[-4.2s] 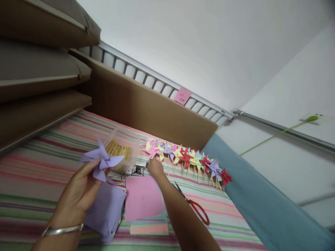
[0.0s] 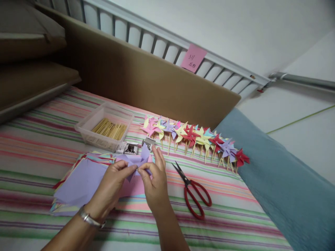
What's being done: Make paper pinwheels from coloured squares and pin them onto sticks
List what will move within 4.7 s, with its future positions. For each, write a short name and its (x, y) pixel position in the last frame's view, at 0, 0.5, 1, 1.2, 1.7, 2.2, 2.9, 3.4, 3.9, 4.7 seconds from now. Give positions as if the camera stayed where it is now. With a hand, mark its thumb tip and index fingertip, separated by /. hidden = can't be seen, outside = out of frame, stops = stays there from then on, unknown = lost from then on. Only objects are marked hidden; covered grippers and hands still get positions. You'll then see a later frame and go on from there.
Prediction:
right hand: (142, 169)/(138, 172) (142, 170)/(139, 172) (142, 170)/(140, 171) (143, 169)/(141, 172) (145, 169)/(145, 173) (145, 170)/(145, 174) (145, 170)/(145, 174) (144, 169)/(144, 173) (144, 170)/(143, 168) (143, 171)/(141, 169)

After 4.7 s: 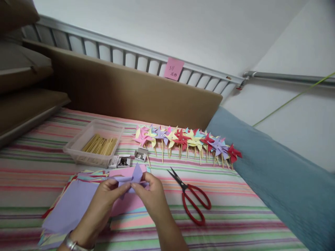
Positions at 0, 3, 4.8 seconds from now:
purple paper pinwheel: (132, 181) (127, 179) outside
right hand: (133, 184)/(132, 182) (134, 182)/(129, 173) (93, 147)/(93, 145)

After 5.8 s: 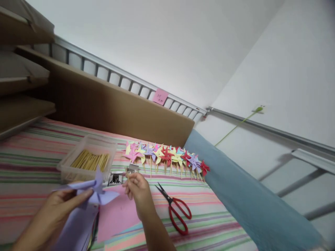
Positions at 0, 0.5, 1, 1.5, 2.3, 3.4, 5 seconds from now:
purple paper pinwheel: (95, 190) (135, 206) (132, 206) (128, 208) (127, 209) (127, 208) (125, 206)
wooden stick: (128, 180) (140, 189) (139, 193) (135, 197) (134, 198) stops
left hand: (102, 195)/(101, 187) (134, 205)/(137, 208) (132, 205)/(137, 204) (127, 204)/(134, 202) (127, 203)/(132, 203) (129, 202)/(132, 203) unknown
right hand: (126, 179)/(126, 179) (141, 191)/(142, 196) (140, 195)/(140, 196) (135, 198)/(135, 199) (135, 200)/(134, 200) (134, 199)/(132, 202) (133, 203)/(130, 196)

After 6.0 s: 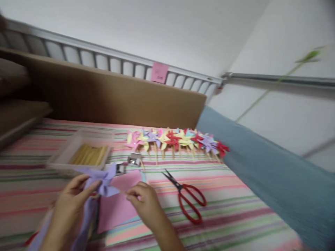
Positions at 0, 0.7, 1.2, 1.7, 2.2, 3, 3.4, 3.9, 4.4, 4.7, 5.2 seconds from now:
purple paper pinwheel: (102, 180) (111, 165) (116, 162) (106, 170) (109, 167) (115, 163) (108, 167) (112, 167) (103, 176) (99, 177) (94, 181)
wooden stick: (122, 192) (122, 187) (126, 183) (119, 190) (122, 186) (125, 185) (121, 187) (125, 185) (122, 188) (120, 188) (118, 190)
silver thumbtack: hidden (111, 165) (116, 162) (106, 170) (110, 167) (115, 163) (108, 167) (112, 167) hidden hidden hidden
left hand: (102, 180)/(95, 176) (97, 180)/(97, 184) (86, 178)/(86, 175) (88, 179)/(89, 181) (101, 179)/(99, 176) (100, 181)/(99, 187) (99, 181)/(99, 184) (77, 177)/(73, 169) (87, 176)/(90, 169) (91, 175)/(94, 176) (94, 177)/(97, 181)
right hand: (126, 196)/(123, 196) (124, 195)/(125, 198) (128, 190)/(128, 195) (123, 199)/(123, 202) (127, 194)/(127, 199) (128, 191)/(128, 195) (125, 195)/(125, 199) (131, 190)/(130, 195) (130, 193)/(126, 195) stops

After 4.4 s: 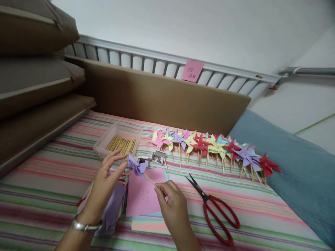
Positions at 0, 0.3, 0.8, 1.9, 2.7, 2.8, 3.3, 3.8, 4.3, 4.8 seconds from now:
purple paper pinwheel: (136, 166) (133, 166) (130, 169) (140, 161) (144, 157) (140, 159) (132, 166) (141, 172) (147, 178) (147, 178)
wooden stick: (150, 181) (150, 180) (148, 182) (152, 179) (154, 178) (151, 178) (143, 185) (149, 189) hidden hidden
silver thumbtack: hidden hidden hidden (139, 161) (144, 156) (140, 159) (132, 165) hidden hidden hidden
left hand: (125, 163)/(127, 158) (129, 163)/(129, 164) (130, 165)/(132, 169) (125, 161)/(124, 154) (137, 167)/(138, 166) (133, 165)/(135, 164) (133, 163)/(132, 159) (144, 170)/(143, 166) (151, 176)/(150, 173) (152, 177)/(150, 173)
right hand: (158, 187)/(154, 189) (159, 187)/(154, 187) (157, 188)/(153, 188) (156, 186)/(156, 190) (157, 186)/(156, 188) (155, 187)/(155, 190) (147, 192)/(148, 196) (150, 189)/(153, 173) (153, 188)/(151, 180) (154, 186)/(153, 179)

